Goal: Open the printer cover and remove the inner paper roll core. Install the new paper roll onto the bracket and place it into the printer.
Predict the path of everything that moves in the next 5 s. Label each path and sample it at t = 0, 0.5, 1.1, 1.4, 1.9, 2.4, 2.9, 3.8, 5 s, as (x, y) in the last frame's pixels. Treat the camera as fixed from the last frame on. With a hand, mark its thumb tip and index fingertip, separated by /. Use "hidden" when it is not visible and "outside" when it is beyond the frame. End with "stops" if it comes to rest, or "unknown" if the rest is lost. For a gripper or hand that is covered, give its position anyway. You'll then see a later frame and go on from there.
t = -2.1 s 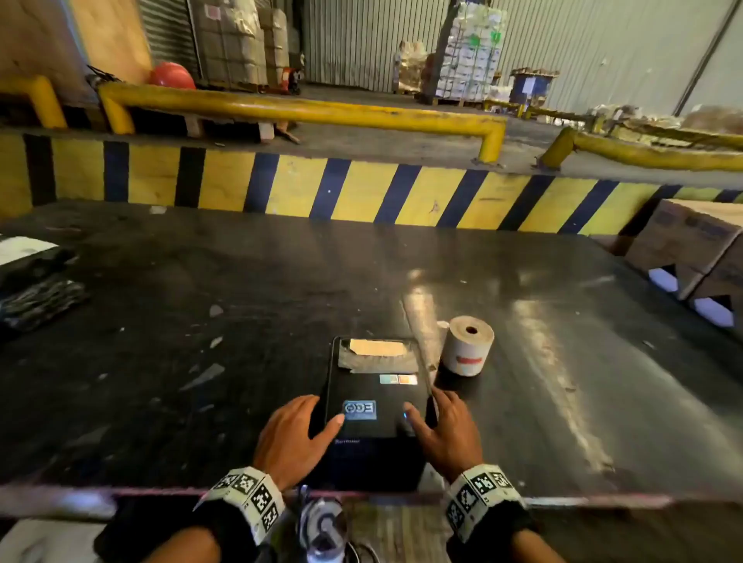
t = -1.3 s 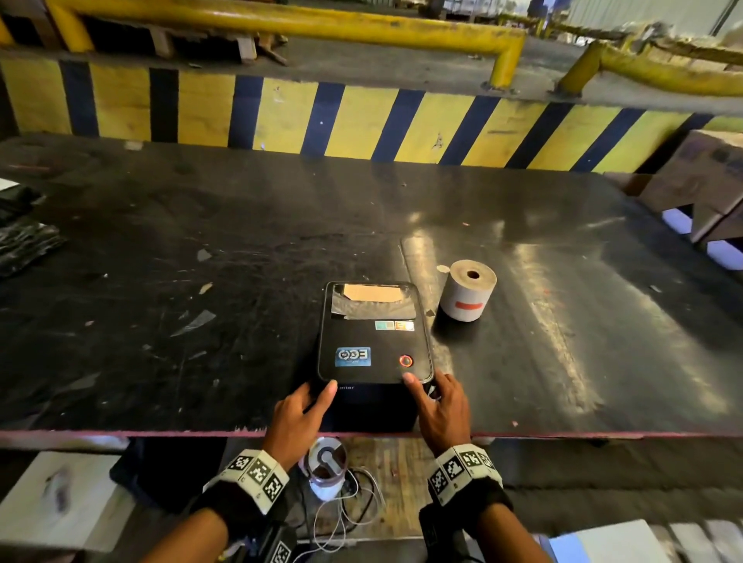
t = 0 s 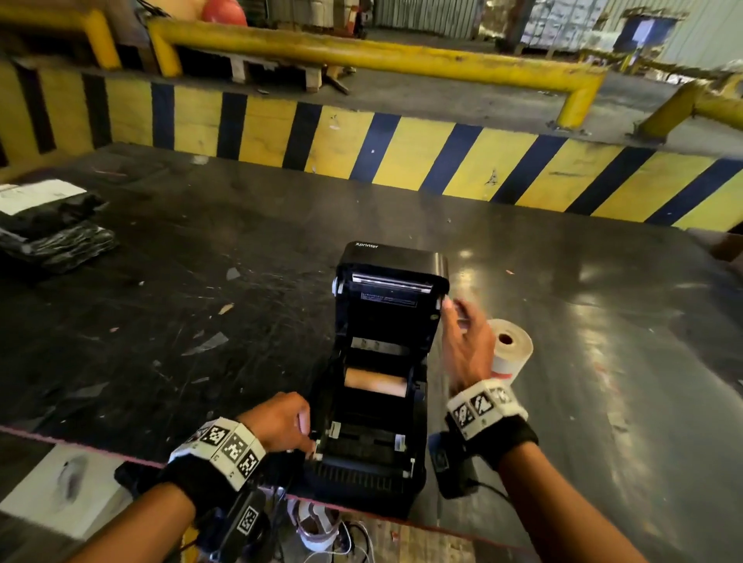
brown cardboard core: (375, 382) (375, 379) (447, 361) (533, 395) (551, 443) (535, 435) (484, 396) (504, 433) (494, 430)
black roll spindle bracket: hidden (408, 382) (490, 369) (568, 410) (578, 440) (554, 431) (543, 431) (512, 456) (520, 461)
black spindle end guide: hidden (342, 372) (409, 337) (474, 370) (478, 418) hidden hidden hidden hidden
left hand: (316, 444)/(307, 432) (345, 375)/(339, 371) (408, 350)/(406, 324) (471, 381)/(471, 355) (468, 427)/(465, 407) (540, 442)/(529, 431) (482, 409)/(474, 396) (522, 471)/(514, 440) (488, 337)/(482, 349)
right hand: (446, 300)/(444, 307) (408, 389)/(405, 370) (484, 374)/(491, 352) (577, 410)/(578, 393) (588, 442)/(582, 431) (565, 428)/(553, 423) (579, 427)/(571, 425) (541, 450)/(535, 451) (505, 364)/(506, 337)

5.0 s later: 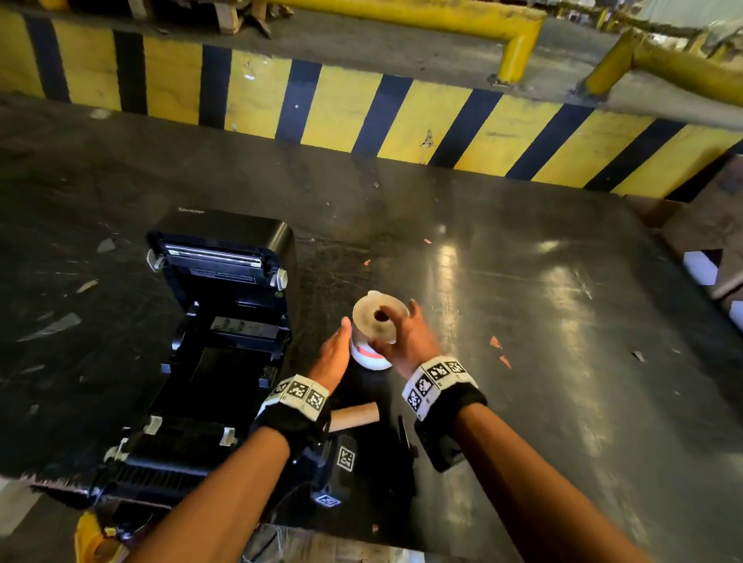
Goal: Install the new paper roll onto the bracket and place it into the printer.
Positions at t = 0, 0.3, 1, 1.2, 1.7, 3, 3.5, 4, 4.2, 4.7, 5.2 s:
black roll spindle bracket: (397, 439) (397, 439) (397, 439) (397, 439) (397, 439) (397, 439) (397, 439) (397, 439) (397, 439) (397, 439) (370, 451)
white paper roll: (376, 331) (376, 327) (399, 324) (403, 320) (395, 316) (402, 353) (420, 382) (407, 372) (408, 390) (398, 409) (348, 393)
red tape strip: (369, 353) (369, 353) (405, 333) (410, 333) (403, 331) (416, 367) (431, 406) (466, 452) (459, 500) stops
left hand: (350, 316)/(356, 328) (346, 316)/(358, 327) (387, 314)/(383, 320) (393, 312)/(383, 309) (384, 305)/(373, 302) (401, 344)/(389, 343) (414, 365)/(413, 377) (399, 359)/(396, 369) (395, 379)/(395, 388) (378, 399)/(381, 403) (317, 392)/(329, 393)
right hand: (371, 345)/(380, 315) (367, 348)/(379, 325) (431, 325)/(445, 298) (422, 338)/(418, 304) (409, 335)/(410, 315) (427, 360)/(430, 353) (445, 399)/(437, 405) (485, 441)/(476, 442) (467, 481)/(470, 491) (455, 503)/(464, 495) (401, 445)/(420, 448)

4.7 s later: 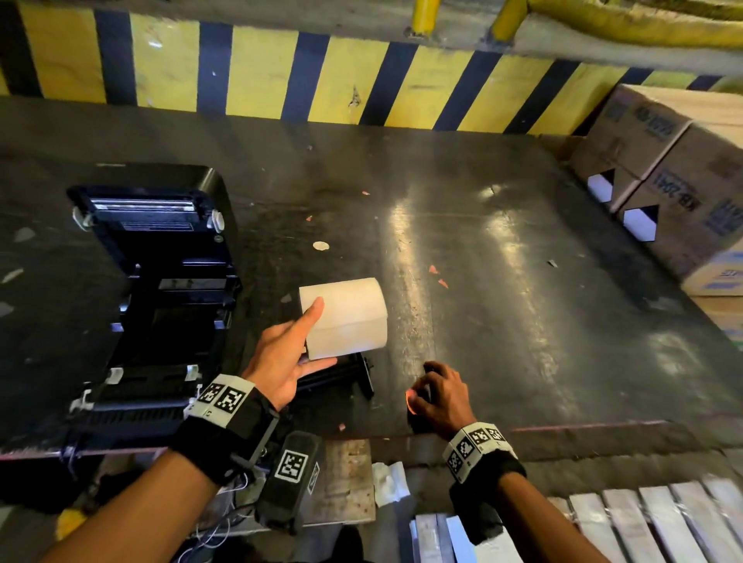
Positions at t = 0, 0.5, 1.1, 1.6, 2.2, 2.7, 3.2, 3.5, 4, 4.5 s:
black roll spindle bracket: (344, 375) (331, 377) (388, 291) (376, 263) (351, 254) (372, 223) (341, 253) (347, 254) (339, 253) (282, 251)
black spindle end guide: hidden hidden hidden hidden hidden hidden (287, 297) (294, 297) (307, 296) (278, 271)
white paper roll: (344, 318) (295, 308) (277, 293) (288, 283) (307, 275) (338, 254) (385, 277) (388, 281) (378, 278) (336, 270)
left hand: (322, 305)/(327, 313) (264, 304)/(276, 305) (238, 293)/(249, 290) (254, 280)/(259, 277) (280, 275)/(270, 263) (317, 251)/(298, 243) (287, 321)/(292, 314) (287, 318)/(290, 315) (286, 314)/(292, 305) (290, 305)/(287, 264)
right hand: (408, 395)/(417, 392) (357, 359)/(375, 363) (409, 291)/(413, 300) (398, 266)/(405, 256) (360, 260)/(361, 228) (359, 242)/(360, 222) (411, 260)/(395, 254) (415, 261)/(398, 260) (405, 259)/(387, 260) (361, 248)/(346, 250)

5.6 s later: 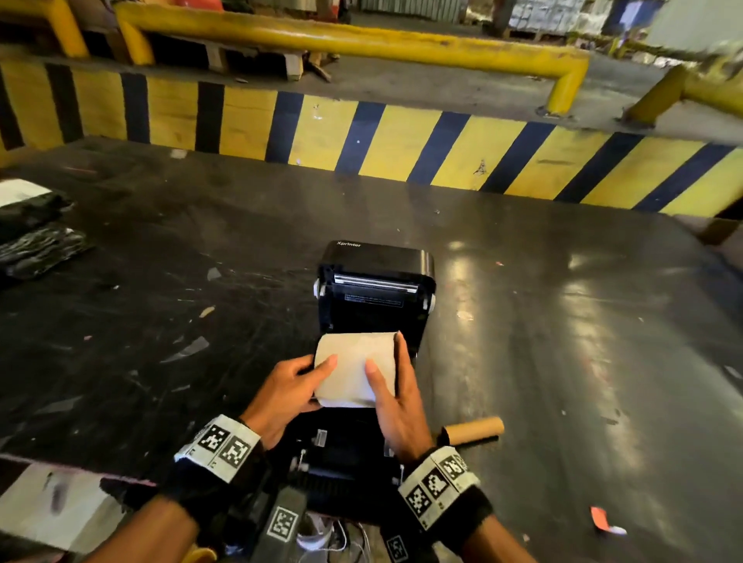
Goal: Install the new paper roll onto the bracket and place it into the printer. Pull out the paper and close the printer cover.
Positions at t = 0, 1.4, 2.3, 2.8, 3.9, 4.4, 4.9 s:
white paper roll: (356, 369) (359, 388) stops
left hand: (337, 357)/(345, 363) (348, 389)/(333, 378) (329, 416)/(321, 410) (324, 419)/(321, 409) (324, 421)/(319, 411) stops
right hand: (365, 360)/(395, 326) (370, 397)/(401, 363) (384, 420)/(387, 436) (390, 432)/(391, 442) (384, 430)/(384, 440) (386, 430)/(387, 438) (386, 424)/(389, 428)

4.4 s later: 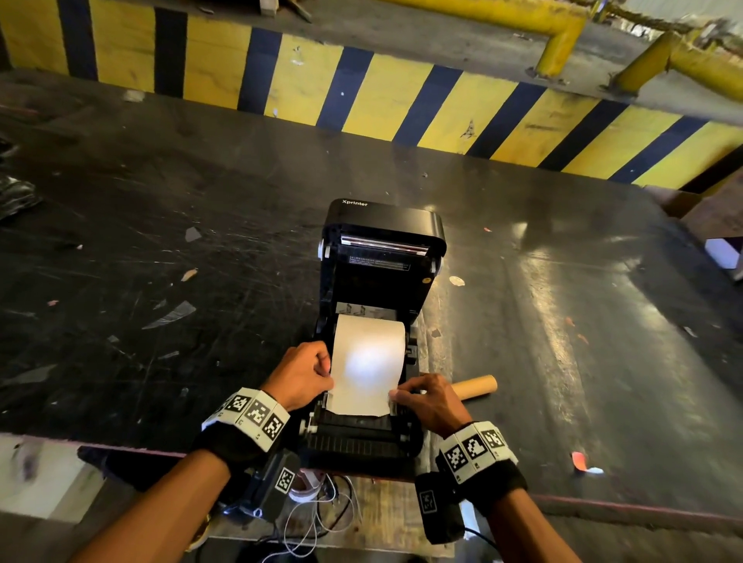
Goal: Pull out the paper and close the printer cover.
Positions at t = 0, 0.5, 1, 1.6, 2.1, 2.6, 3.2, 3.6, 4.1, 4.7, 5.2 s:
black label printer cover: (382, 250) (382, 250) (382, 250) (382, 250) (382, 250) (382, 250) (382, 250) (376, 252) (375, 331) (368, 371) (369, 376)
white paper roll: (369, 354) (368, 354) (368, 356) (369, 362) (377, 381) (388, 420) (360, 507) stops
left hand: (328, 384)/(325, 373) (328, 389)/(325, 378) (329, 386)/(325, 376) (353, 424)/(341, 408) (329, 468)/(337, 475) (323, 520)/(330, 517) (286, 410)/(294, 425) (286, 397)/(301, 426) (266, 380)/(277, 396) (321, 420)/(280, 379) (322, 425)/(309, 409)
right hand: (390, 391)/(391, 398) (391, 385)/(393, 389) (392, 388)/(394, 396) (367, 445)/(364, 446) (386, 474)/(377, 488) (392, 542)/(372, 534) (383, 407)/(375, 396) (406, 233)/(410, 231) (410, 348)/(447, 298) (423, 410)/(438, 380) (418, 422)/(402, 423)

